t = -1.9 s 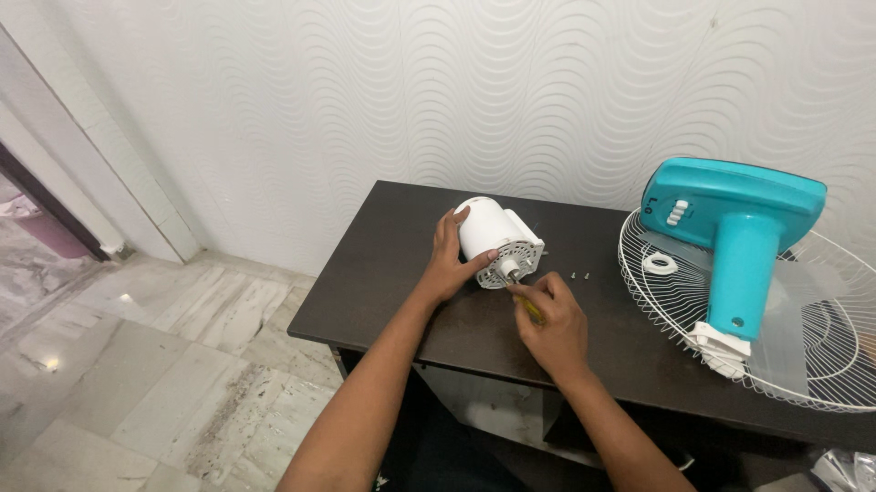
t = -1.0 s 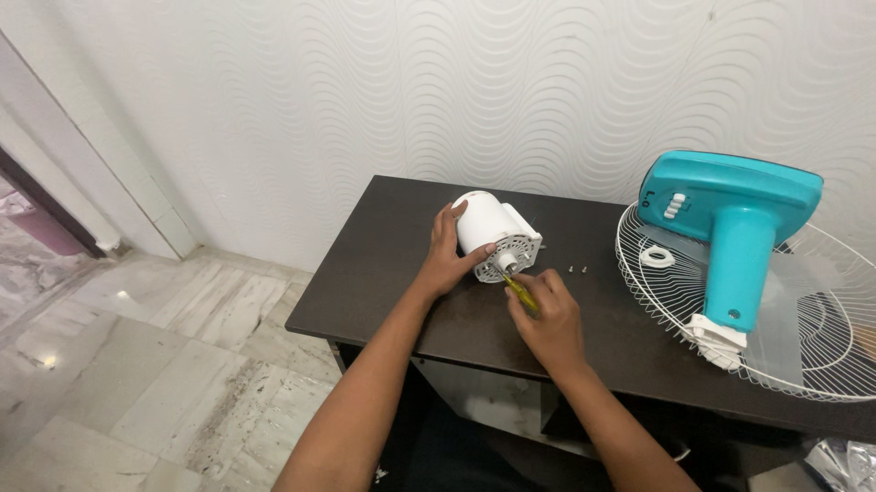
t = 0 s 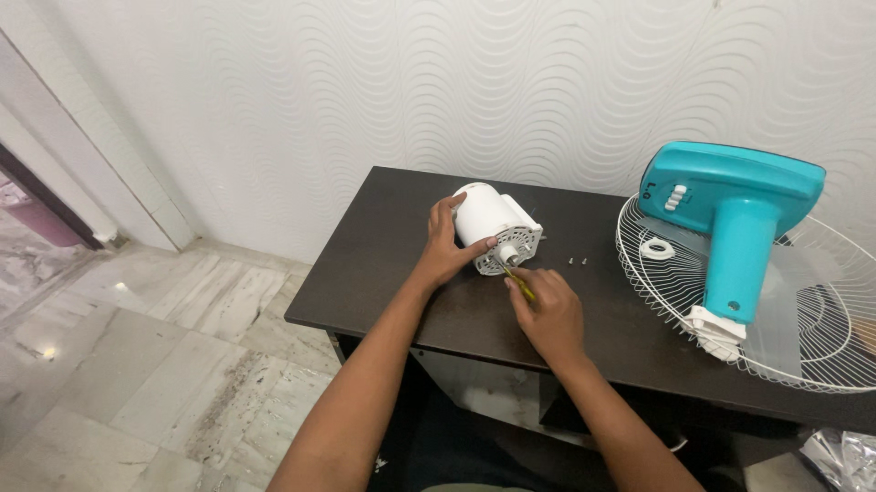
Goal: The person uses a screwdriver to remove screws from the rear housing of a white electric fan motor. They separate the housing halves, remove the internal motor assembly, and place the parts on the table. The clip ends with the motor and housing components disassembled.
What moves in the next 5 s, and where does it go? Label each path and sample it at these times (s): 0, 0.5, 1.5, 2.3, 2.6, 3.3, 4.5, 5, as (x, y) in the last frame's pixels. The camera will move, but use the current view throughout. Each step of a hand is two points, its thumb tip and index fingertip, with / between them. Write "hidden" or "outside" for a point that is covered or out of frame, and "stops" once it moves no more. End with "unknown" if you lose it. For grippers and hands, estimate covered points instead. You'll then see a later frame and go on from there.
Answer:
yellow-handled screwdriver: (520, 283) (525, 289) (530, 284) (532, 282) (539, 280) (513, 253) (507, 282) (507, 280)
left hand: (496, 243)/(462, 197) (496, 244)/(462, 197) (495, 246)/(460, 199) (496, 245)/(459, 199) (495, 245)/(458, 199) (495, 248)/(459, 201) (483, 230)/(461, 199) (483, 232)/(462, 200)
right hand: (508, 282)/(513, 272) (510, 284)/(514, 273) (516, 280)/(515, 268) (517, 278)/(516, 266) (520, 276)/(515, 266) (534, 254)/(520, 246) (495, 271)/(501, 259) (493, 269)/(501, 259)

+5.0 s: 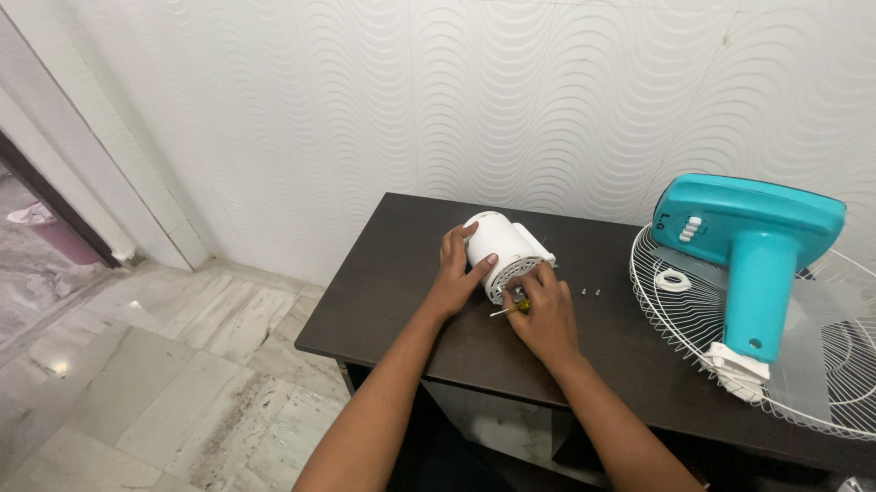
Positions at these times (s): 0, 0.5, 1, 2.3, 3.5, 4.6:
yellow-handled screwdriver: (517, 307) (516, 310) (517, 311) (515, 309) (638, 288) (597, 298)
right hand: (504, 296)/(512, 286) (506, 294)/(512, 287) (505, 296)/(514, 285) (504, 294)/(515, 284) (614, 277)/(611, 263) (599, 293)/(597, 285)

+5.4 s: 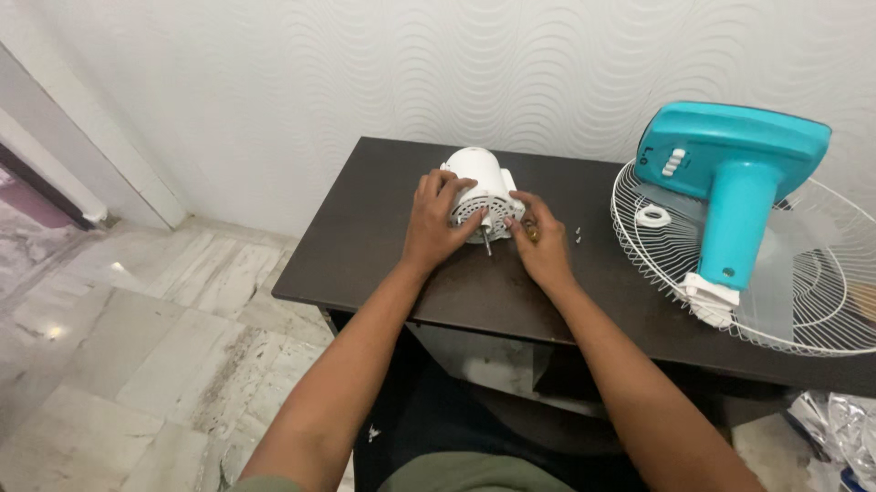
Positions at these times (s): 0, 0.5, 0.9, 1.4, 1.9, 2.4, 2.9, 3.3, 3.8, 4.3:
white fan motor with housing: (479, 187) (482, 192) (473, 207) (473, 209) (474, 210) (490, 208) (487, 211) (486, 211) (479, 206) (482, 203)
round white perforated motor cover: (486, 217) (490, 225) (475, 231) (475, 233) (475, 234) (488, 229) stops
yellow-handled screwdriver: (531, 231) (526, 242) (495, 248) (480, 231) (470, 241) (453, 226) (454, 233) (466, 243) (541, 242) (534, 245)
left hand: (484, 212)/(471, 184) (488, 208)/(479, 197) (502, 173)/(494, 166) (499, 174)/(490, 173) (499, 175)/(491, 176) (505, 179)/(489, 178) (501, 176)/(488, 180) (495, 178)/(486, 181) (489, 177)/(484, 174) (494, 172)/(487, 170)
right hand: (506, 220)/(513, 194) (512, 213)/(512, 196) (475, 213)/(475, 191) (473, 218)/(474, 200) (467, 216)/(474, 203) (446, 206)/(458, 201) (446, 210)/(463, 215) (452, 218)/(472, 221) (514, 229)/(527, 207) (504, 235)/(516, 223)

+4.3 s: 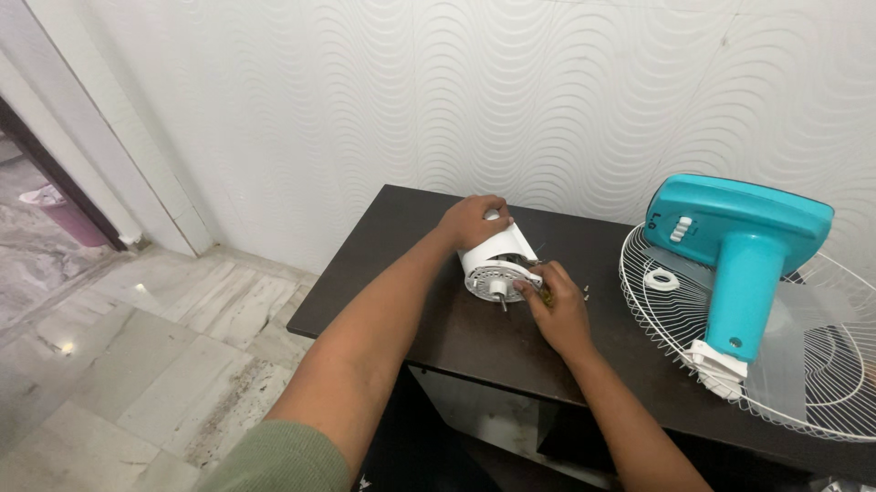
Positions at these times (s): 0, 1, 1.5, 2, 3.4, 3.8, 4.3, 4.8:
white fan motor with housing: (497, 250) (483, 246) (465, 251) (458, 249) (440, 227) stops
round white perforated motor cover: (498, 283) (532, 275) (546, 253) (529, 272) (539, 270) stops
yellow-handled screwdriver: (545, 295) (569, 299) (565, 290) (536, 307) (609, 270) (583, 280) (583, 282) (589, 270)
left hand: (510, 222)/(503, 219) (498, 217)/(493, 216) (472, 222)/(461, 214) (458, 219)/(443, 213) (490, 207)/(488, 206) (541, 284)/(553, 263) (543, 304)/(547, 276) (529, 296)/(535, 292)
right hand: (516, 283)/(529, 273) (568, 267)/(562, 268) (548, 272)/(551, 257) (521, 308)/(523, 287) (602, 285)/(609, 276) (576, 296)/(588, 288) (589, 292)/(589, 291) (593, 278)/(589, 277)

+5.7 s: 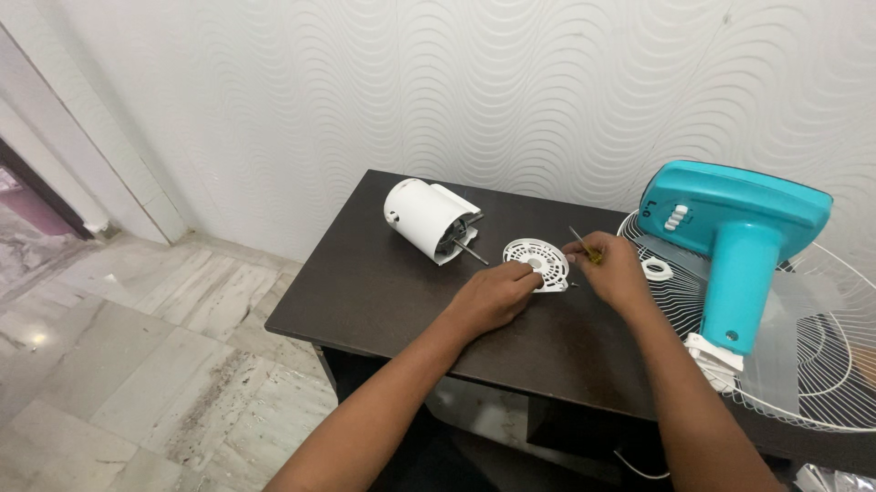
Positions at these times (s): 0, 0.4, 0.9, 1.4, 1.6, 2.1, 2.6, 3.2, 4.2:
round white perforated motor cover: (535, 265) (532, 262) (529, 260) (524, 259) (517, 257) (516, 254) (535, 259) (562, 284) (564, 280)
yellow-handled screwdriver: (589, 250) (601, 255) (627, 302) (617, 304) (617, 302) (614, 303) (616, 301) (597, 303) (590, 300)
left hand: (529, 292)/(537, 284) (540, 302)/(535, 285) (571, 284)/(573, 281) (554, 293)/(572, 269) (544, 297)/(560, 276) (527, 284)/(541, 283) (547, 292)/(555, 294) (571, 340)/(578, 329) (574, 342)/(568, 329)
right hand: (573, 258)/(571, 251) (587, 258)/(583, 250) (609, 284)/(609, 272) (601, 287)/(599, 275) (599, 286)/(597, 275) (595, 287)/(592, 277) (597, 284)/(596, 273) (583, 297)/(581, 286) (582, 295)/(580, 288)

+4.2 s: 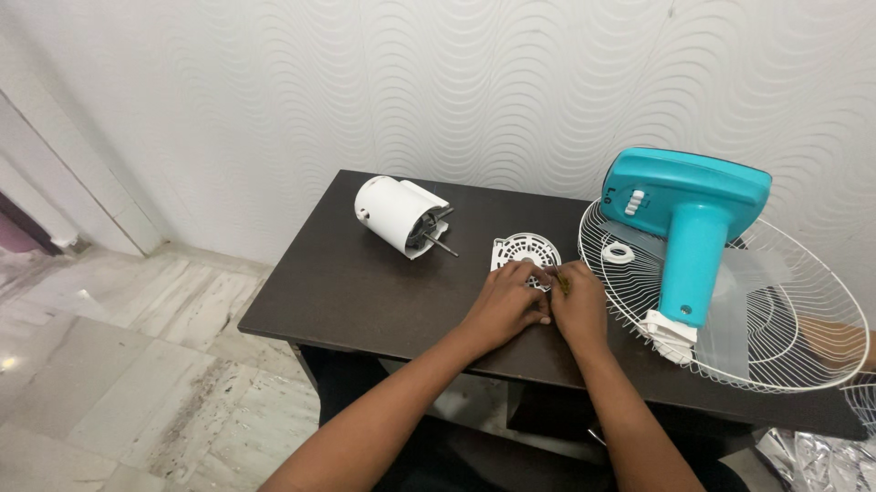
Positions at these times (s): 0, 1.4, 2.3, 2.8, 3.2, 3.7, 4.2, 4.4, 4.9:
white fan motor with housing: (402, 216) (402, 216) (406, 216) (405, 213) (421, 200) (425, 244) stops
yellow-handled screwdriver: (561, 283) (550, 289) (545, 285) (504, 281) (473, 236) (485, 264) stops
left hand: (546, 324)/(540, 312) (514, 263)/(528, 253) (400, 206)/(384, 186) (393, 211)/(368, 176) (409, 230)/(381, 166) (410, 278)/(384, 215) (405, 276)/(380, 221) (405, 278)/(386, 218) (406, 279)/(387, 222)
right hand: (553, 278)/(551, 272) (534, 288)/(539, 274) (533, 285)/(540, 272) (478, 275)/(487, 247) (448, 231)/(455, 214) (461, 258)/(460, 259) (458, 262)/(461, 249) stops

